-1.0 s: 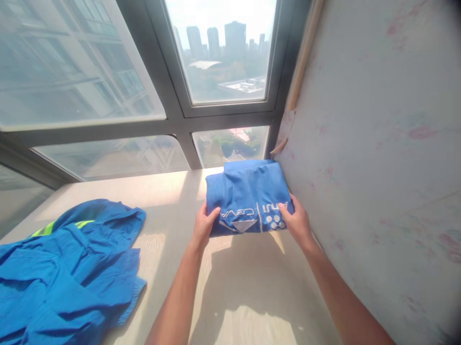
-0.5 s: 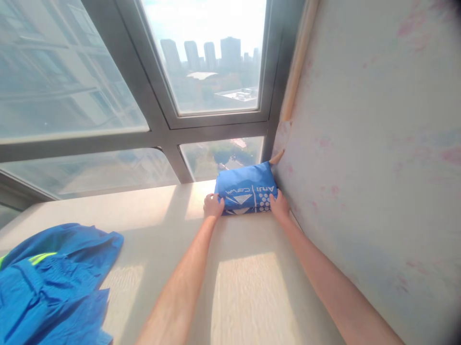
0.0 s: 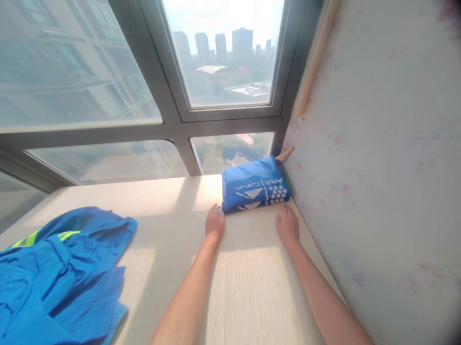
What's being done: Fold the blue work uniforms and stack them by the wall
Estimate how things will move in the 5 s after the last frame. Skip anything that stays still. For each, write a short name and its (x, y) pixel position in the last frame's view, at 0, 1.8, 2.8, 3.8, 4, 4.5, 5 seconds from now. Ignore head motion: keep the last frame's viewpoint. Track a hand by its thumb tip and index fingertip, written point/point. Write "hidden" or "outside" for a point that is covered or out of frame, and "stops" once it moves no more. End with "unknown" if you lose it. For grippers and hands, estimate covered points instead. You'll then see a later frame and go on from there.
blue work jacket with yellow stripes: (61, 286) (47, 283) (192, 265) (191, 261) (191, 259) (204, 273) (227, 307)
left hand: (222, 212)/(222, 205) outside (205, 299)/(207, 271) (206, 291)/(206, 268) (206, 287)/(207, 266) (217, 305)/(223, 295) (233, 344)/outside
right hand: (280, 213)/(282, 205) (273, 254)/(272, 244) (273, 254)/(272, 242) (273, 253)/(272, 242) (274, 253)/(272, 241) (274, 253)/(272, 243) (272, 272)/(269, 257)

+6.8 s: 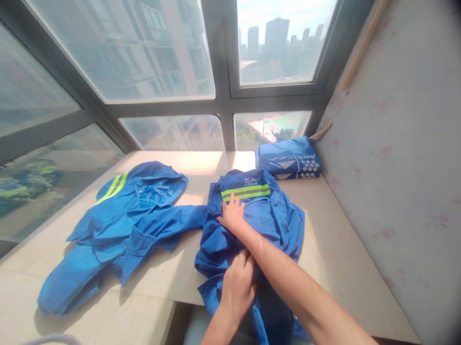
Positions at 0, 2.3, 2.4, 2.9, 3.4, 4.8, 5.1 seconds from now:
blue work jacket with yellow stripes: (252, 230) (231, 211) (228, 210) (235, 212) (237, 211) (244, 234) (242, 221)
left hand: (249, 286)/(257, 252) (200, 239)/(201, 227) (192, 248)/(192, 238) (198, 250)/(190, 236) (217, 254)/(222, 236) (227, 242)/(228, 229) (225, 225)/(226, 216)

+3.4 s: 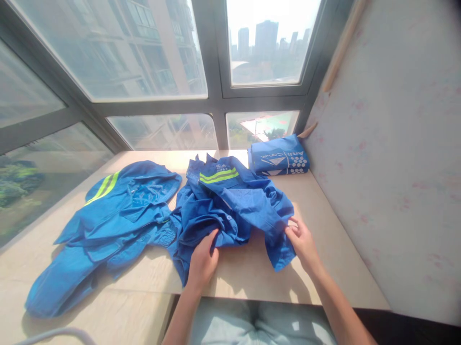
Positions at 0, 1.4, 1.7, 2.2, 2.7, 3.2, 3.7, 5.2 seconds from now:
blue work jacket with yellow stripes: (230, 206) (238, 228) (236, 216) (234, 211) (236, 212) (233, 211) (234, 214) (240, 213)
left hand: (213, 248)/(217, 230) (222, 236)/(222, 224) (220, 221)/(220, 212) (210, 214)/(214, 207) (188, 242)/(190, 233) (187, 244)/(180, 237) (183, 243)/(182, 238) (230, 200)/(235, 201)
right hand: (285, 227)/(283, 217) (251, 236)/(249, 220) (246, 221)/(245, 210) (256, 221)/(251, 207) (286, 202)/(281, 200) (299, 228)/(294, 227) (296, 232)/(294, 230) (282, 217)/(281, 219)

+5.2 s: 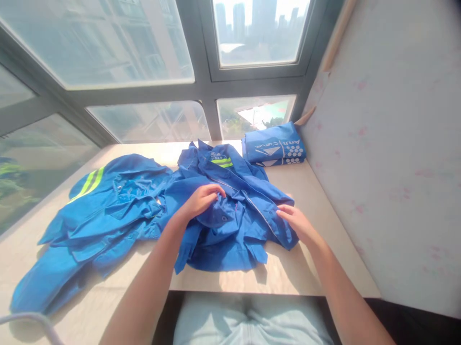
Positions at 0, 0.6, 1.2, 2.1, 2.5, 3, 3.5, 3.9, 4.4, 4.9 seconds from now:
left hand: (218, 196)/(225, 196) (242, 228)/(242, 223) (240, 260)/(246, 249) (238, 241)/(240, 240) (240, 232)/(241, 231) (235, 229)/(238, 229) (237, 231)/(239, 230) (243, 232)/(243, 231) (241, 233)/(244, 233) (244, 233)/(248, 233)
right hand: (275, 211)/(274, 212) (277, 219)/(274, 215) (288, 235)/(281, 232) (265, 219)/(266, 223) (255, 224)/(255, 224) (248, 229)/(249, 230) (243, 229)/(242, 228) (247, 232)/(249, 231) (246, 231)/(248, 234) (250, 233)/(248, 231)

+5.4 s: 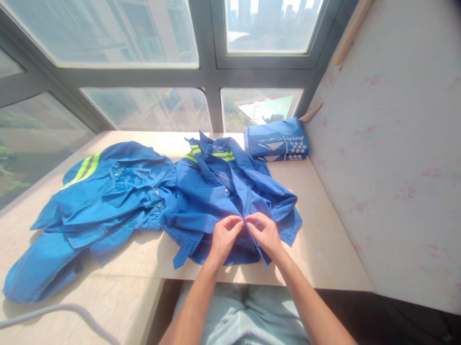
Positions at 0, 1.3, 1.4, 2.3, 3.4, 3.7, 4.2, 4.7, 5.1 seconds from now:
left hand: (244, 223)/(244, 222) (239, 217)/(241, 216) (239, 217)/(241, 218) (241, 213)/(237, 213) (240, 216)/(239, 215) (243, 219)/(243, 221) stops
right hand: (249, 223)/(244, 222) (245, 214)/(243, 217) (245, 214)/(243, 218) (247, 214)/(242, 216) (246, 215)/(245, 219) (246, 217)/(244, 220) (244, 215)/(246, 219) stops

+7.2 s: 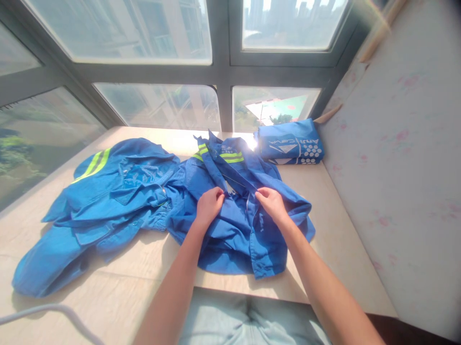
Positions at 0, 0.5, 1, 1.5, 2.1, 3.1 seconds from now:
left hand: (224, 196)/(225, 197) (211, 188)/(211, 193) (228, 199)/(227, 198) (235, 197)/(234, 199) stops
right hand: (256, 193)/(255, 195) (253, 193)/(251, 190) (246, 198)/(248, 192) (240, 195)/(240, 193) (239, 197)/(239, 194) (240, 198)/(234, 194)

